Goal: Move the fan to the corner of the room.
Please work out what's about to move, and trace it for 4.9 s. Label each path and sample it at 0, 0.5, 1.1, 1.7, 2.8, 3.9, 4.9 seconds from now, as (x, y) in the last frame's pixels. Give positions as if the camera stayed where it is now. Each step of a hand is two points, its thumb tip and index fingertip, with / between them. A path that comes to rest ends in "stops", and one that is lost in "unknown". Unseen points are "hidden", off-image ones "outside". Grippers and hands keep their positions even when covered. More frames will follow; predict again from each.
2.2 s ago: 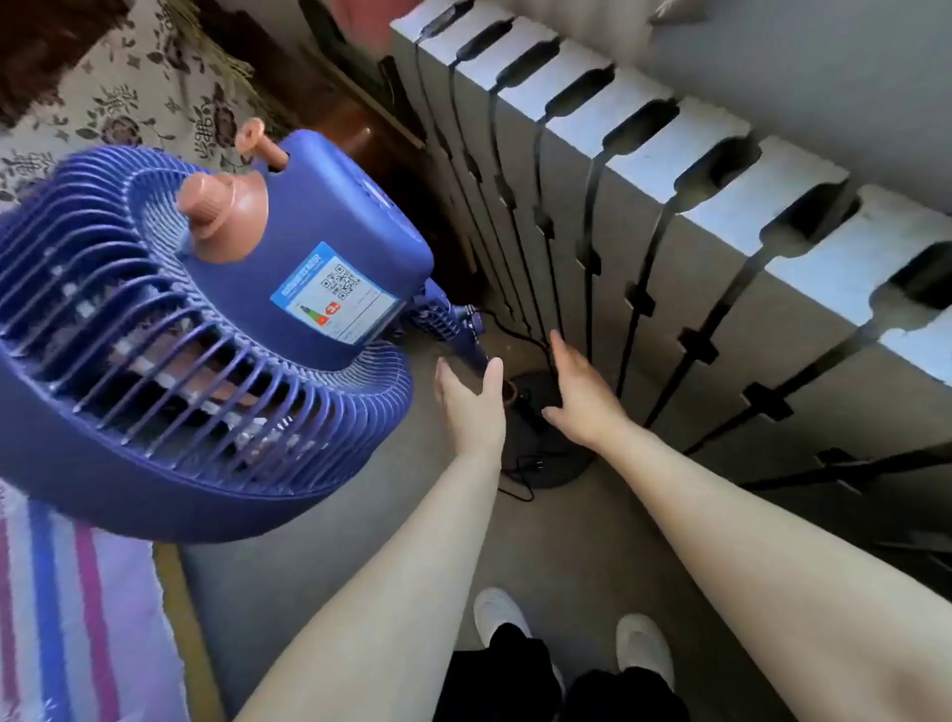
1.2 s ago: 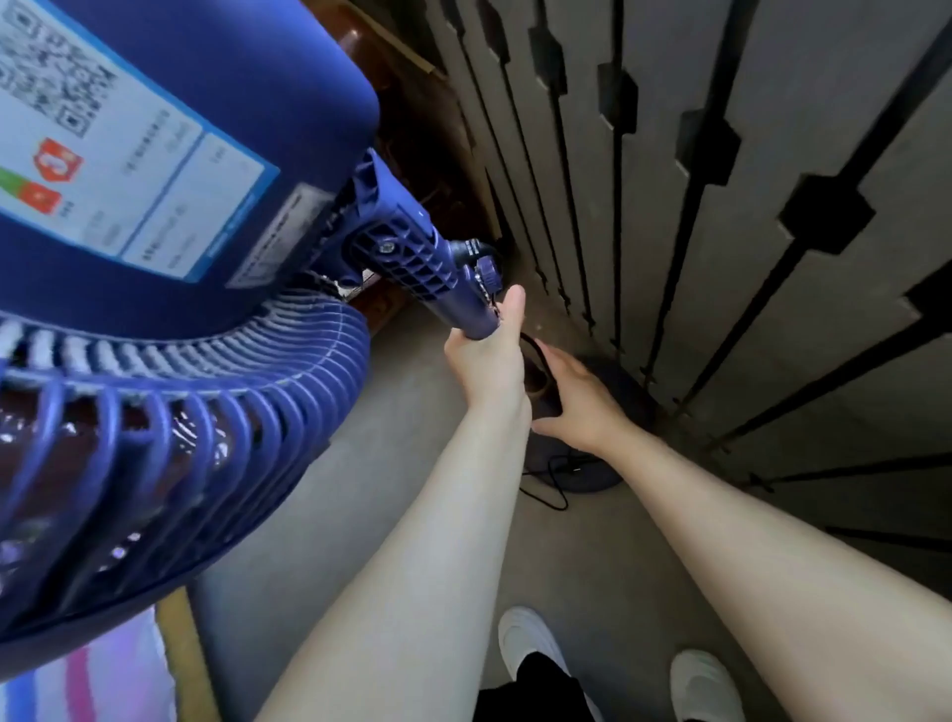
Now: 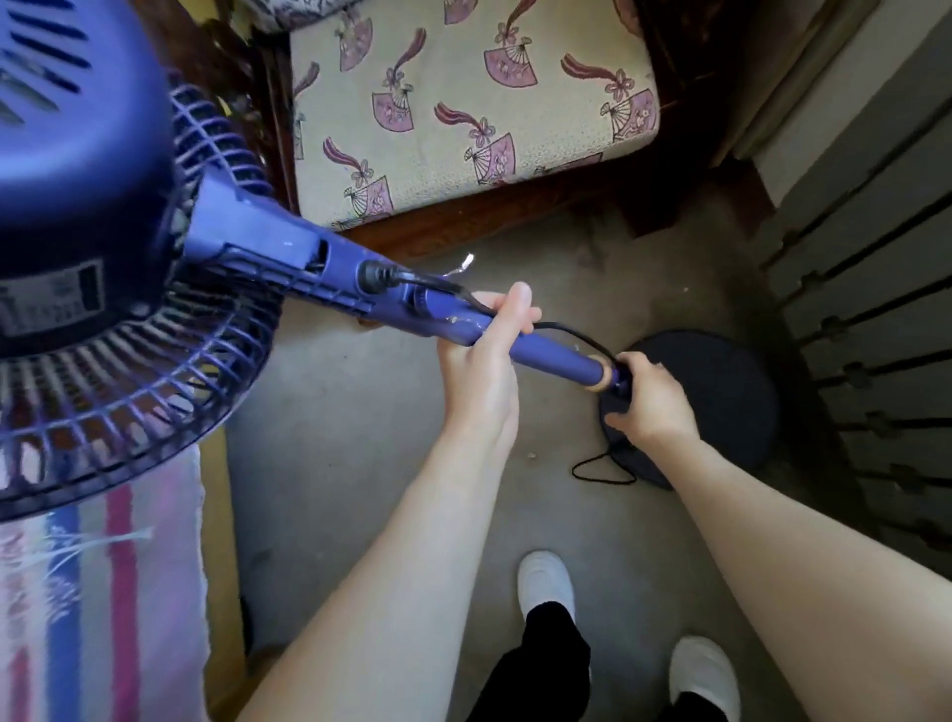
blue pedestal fan: (402, 298) (357, 333) (142, 437) hidden hidden hidden hidden
black power cord: (580, 336) (532, 338) (464, 386) (84, 679) hidden hidden outside
left hand: (517, 294)/(508, 316) (438, 308)/(434, 343) (271, 404)/(235, 479) unknown
right hand: (623, 407)/(620, 358) (580, 399)/(575, 378) (528, 482)/(517, 462) outside unknown

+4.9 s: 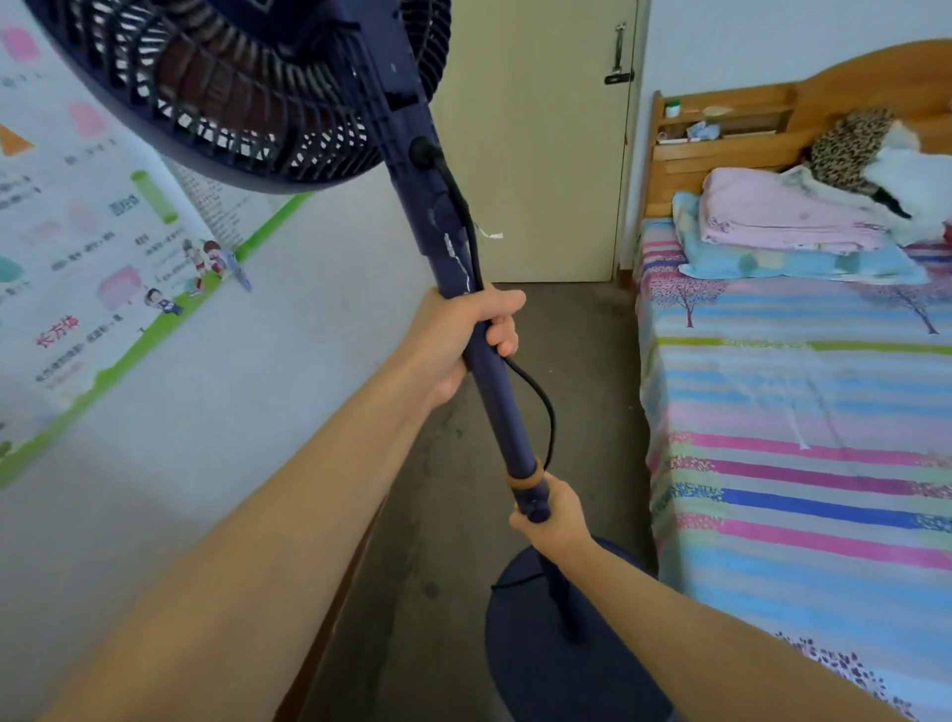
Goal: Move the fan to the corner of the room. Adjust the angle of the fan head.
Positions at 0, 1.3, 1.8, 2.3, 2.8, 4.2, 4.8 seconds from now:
blue pedestal fan: (451, 260) (433, 160) (443, 161) (436, 193) (434, 229) (426, 271) (417, 298)
black power cord: (544, 402) (477, 226) (484, 209) (476, 229) (459, 263) (443, 302) (433, 325)
left hand: (522, 302)/(488, 318) (459, 166)/(440, 165) (470, 157)/(457, 156) (463, 186)/(452, 188) (454, 224)/(444, 226) (443, 285)/(437, 287) (439, 300)/(433, 303)
right hand: (521, 514)/(521, 496) (465, 299)/(466, 289) (471, 275)/(478, 269) (472, 277)/(472, 274) (462, 303)/(463, 303) (460, 323)/(448, 308) (440, 334)/(440, 333)

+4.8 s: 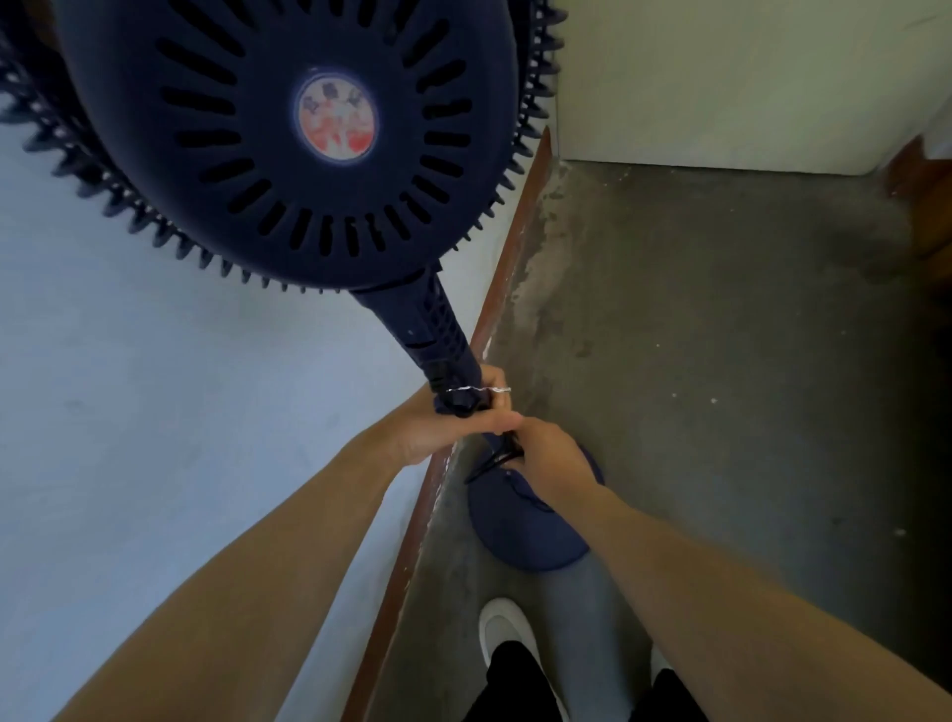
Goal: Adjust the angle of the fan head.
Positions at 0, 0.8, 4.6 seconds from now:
blue pedestal fan: (443, 357) (369, 452) (277, 666)
black power cord: (491, 462) (527, 524) (527, 574)
left hand: (515, 413)/(492, 417) (490, 512)/(477, 502) outside/(164, 712)
right hand: (507, 458)/(506, 438) (560, 501)/(531, 459) outside/(591, 697)

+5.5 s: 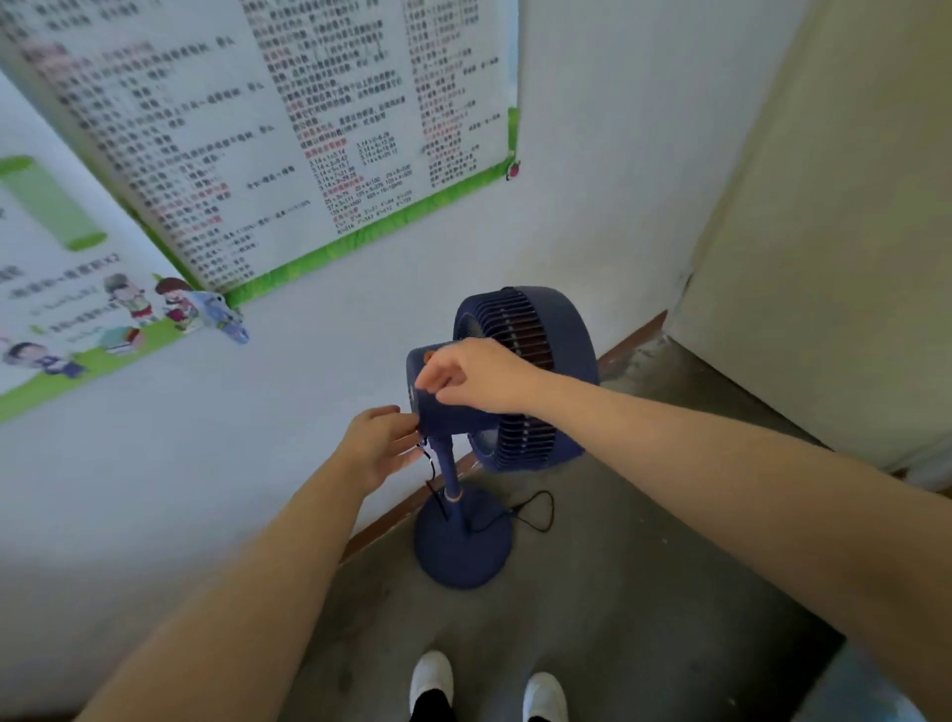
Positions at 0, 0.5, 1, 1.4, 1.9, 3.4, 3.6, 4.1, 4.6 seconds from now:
blue pedestal fan: (469, 417) (490, 428) (501, 429) (486, 465) (472, 464) (506, 477) stops
left hand: (419, 423)/(408, 412) (436, 375)/(442, 389) (436, 371)/(433, 397) (398, 376)/(405, 396) (402, 362)/(405, 382) (416, 344)/(410, 346) (439, 323)/(436, 323) (504, 294)/(499, 289) (531, 353)/(520, 353)
right hand: (443, 392)/(421, 385) (399, 352)/(436, 361) (397, 337)/(433, 345) (408, 326)/(450, 363) (424, 320)/(452, 359) (509, 321)/(495, 335) (513, 307)/(498, 326) (509, 308)/(506, 335) (536, 321)/(539, 339)

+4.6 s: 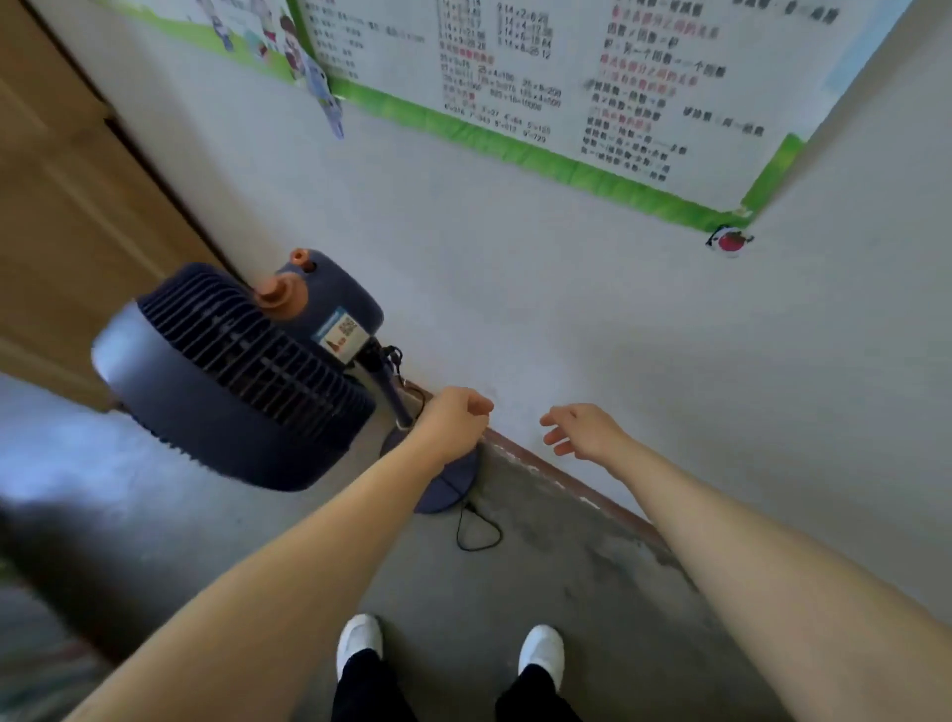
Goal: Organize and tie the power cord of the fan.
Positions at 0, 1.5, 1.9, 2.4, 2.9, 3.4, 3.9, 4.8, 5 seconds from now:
black power cord: (474, 524) (461, 507) (461, 513) (474, 495) (473, 492) (454, 481) (454, 481) (470, 490) (466, 491)
left hand: (479, 413)/(487, 402) (443, 504)/(442, 496) (448, 507)/(449, 502) (454, 491)/(461, 469) (448, 492)/(445, 496) (460, 482)/(465, 480) (471, 493)/(470, 487) (474, 500)/(450, 488) (464, 504)/(449, 497)
right hand: (553, 407)/(542, 424) (478, 519)/(481, 510) (484, 513)/(490, 516) (477, 497)/(478, 497) (480, 492)/(478, 496) (469, 496)/(469, 507) (467, 494)/(467, 507) (476, 493)/(478, 497) (471, 497)/(475, 500)

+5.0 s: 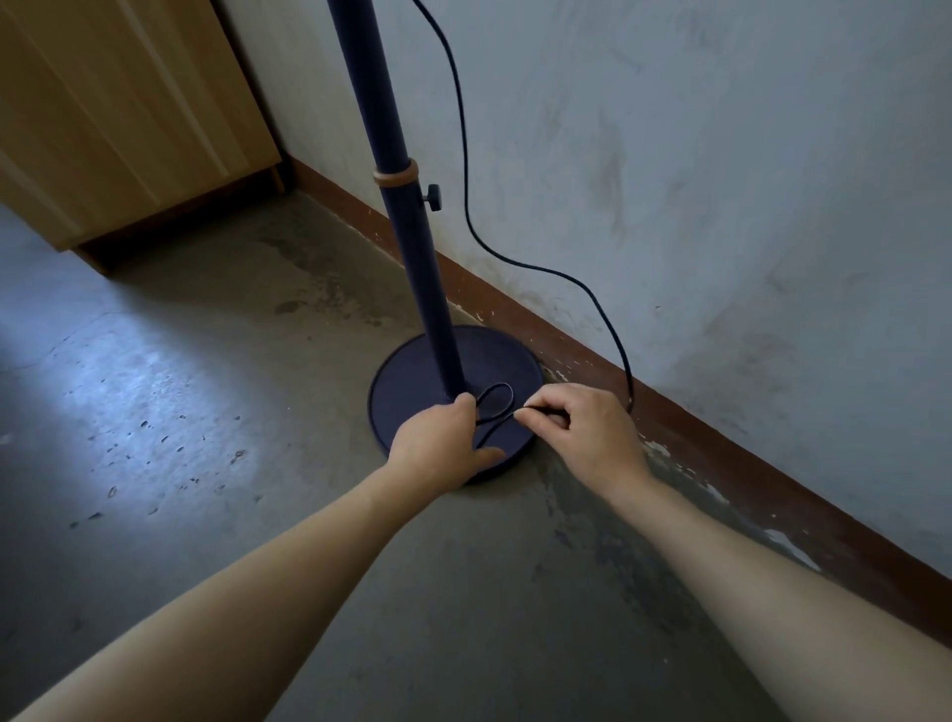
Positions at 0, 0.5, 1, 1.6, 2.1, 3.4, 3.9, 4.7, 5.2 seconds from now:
black power cord: (509, 409) (482, 379) (487, 351) (475, 374) (499, 415) (439, 195) (404, 132) (481, 129) (415, 91)
left hand: (500, 444)/(468, 421) (486, 383)/(482, 416) (487, 328)/(525, 325) (478, 353)/(477, 375) (519, 425)/(506, 454) (453, 175)/(483, 175) (413, 71)/(447, 99) (516, 115)/(539, 148) (440, 86)/(446, 123)
right hand: (517, 409)/(526, 421) (560, 361)/(551, 363) (541, 374)/(530, 365) (541, 387)/(532, 377) (543, 377)/(531, 314) (508, 225)/(500, 243) (508, 184)/(507, 221) (518, 96)/(499, 55) outside

